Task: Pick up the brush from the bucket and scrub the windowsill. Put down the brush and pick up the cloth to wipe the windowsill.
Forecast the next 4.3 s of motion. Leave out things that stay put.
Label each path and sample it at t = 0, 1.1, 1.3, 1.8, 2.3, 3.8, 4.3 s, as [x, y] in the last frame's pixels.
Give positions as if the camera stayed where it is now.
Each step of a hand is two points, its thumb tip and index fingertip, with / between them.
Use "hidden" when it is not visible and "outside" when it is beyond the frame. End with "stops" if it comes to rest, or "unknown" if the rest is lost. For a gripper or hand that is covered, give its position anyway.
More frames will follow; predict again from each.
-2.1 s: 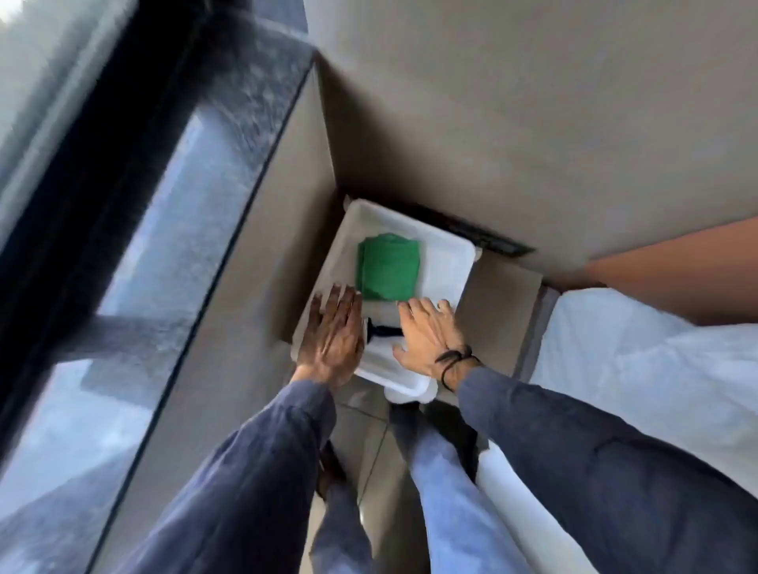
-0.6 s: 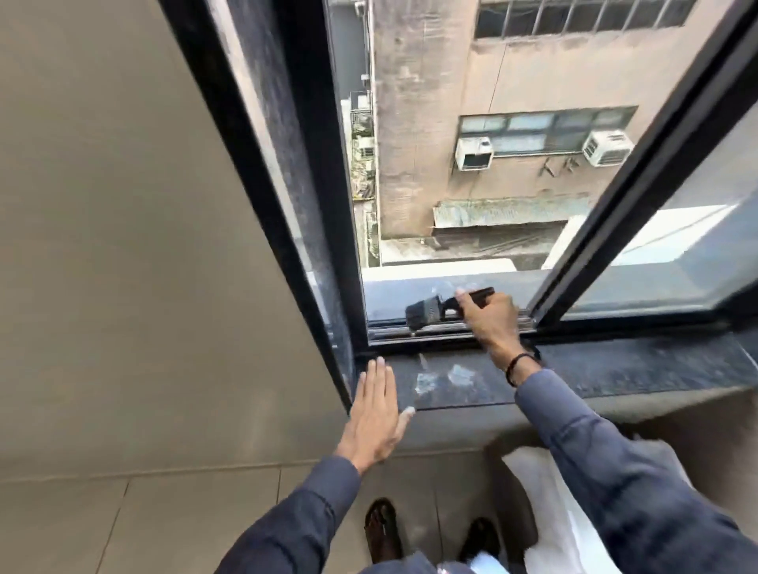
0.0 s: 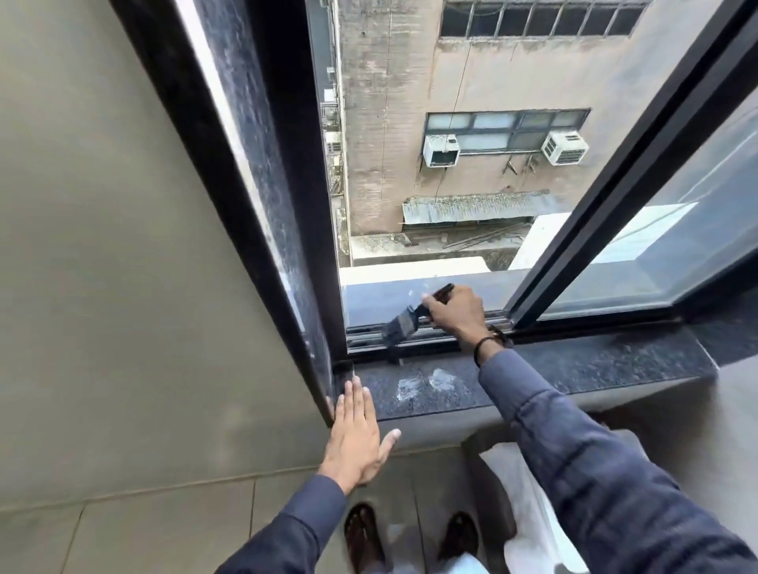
black-handled paint brush: [415, 316] [501, 293] [418, 316] [535, 338] [593, 349] stops
green cloth: [599, 486] [599, 486] [599, 486] [599, 486] [599, 486] [529, 367] [365, 329]
left hand: [396, 427]/[362, 385] [397, 426]/[363, 385] [395, 427]/[363, 386] [502, 346]/[493, 340] [576, 349]/[561, 340] [519, 363]/[513, 350] [398, 428]/[362, 389]
right hand: [423, 294]/[433, 312] [497, 292]/[503, 307] [427, 300]/[429, 312] [561, 333]/[564, 339] [621, 343]/[629, 360] [534, 364]/[523, 357] [376, 362]/[361, 324]

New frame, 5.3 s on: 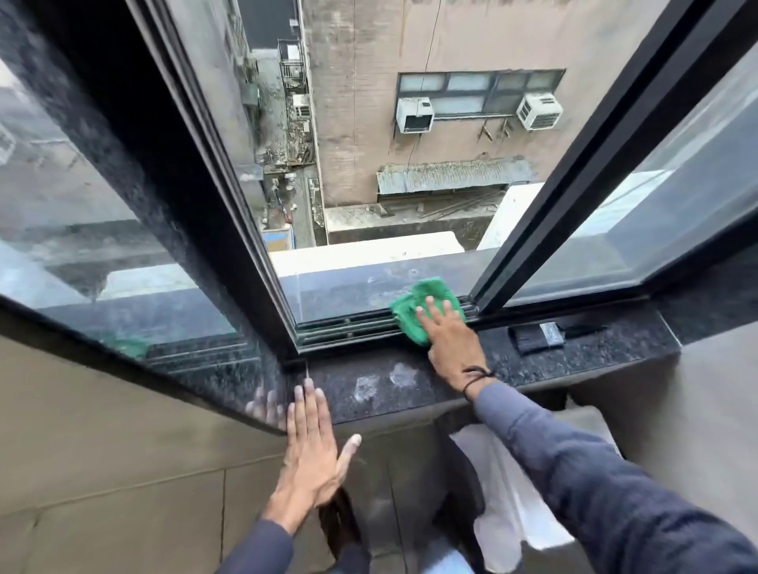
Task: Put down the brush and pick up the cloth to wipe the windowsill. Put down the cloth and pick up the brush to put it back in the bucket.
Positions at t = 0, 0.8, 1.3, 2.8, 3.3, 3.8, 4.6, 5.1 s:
green cloth: [424, 308] [349, 352] [434, 337] [334, 404] [353, 383] [335, 391] [522, 408] [602, 476]
left hand: [357, 431]/[315, 400] [348, 356]/[358, 344] [437, 363]/[427, 319] [360, 406]/[334, 392] [366, 404]/[346, 376] [359, 396]/[335, 381] [520, 369]/[502, 389] [594, 461]/[592, 440]
right hand: [443, 345]/[423, 305] [370, 364]/[359, 345] [486, 373]/[486, 343] [488, 377]/[487, 344] [489, 377]/[488, 345] [487, 377]/[488, 343] [529, 405]/[517, 391] [600, 484]/[600, 483]

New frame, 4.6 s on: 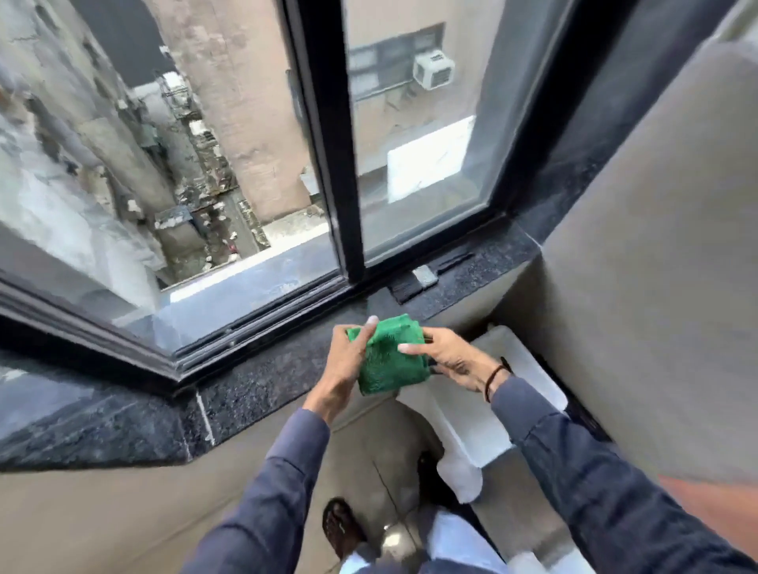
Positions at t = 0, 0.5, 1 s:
green cloth: [390, 353] [517, 385] [524, 366]
left hand: [378, 319]/[378, 342] [507, 375]/[503, 357] [499, 321]/[505, 308]
right hand: [400, 348]/[394, 339] [520, 392]/[521, 391] [531, 335]/[536, 326]

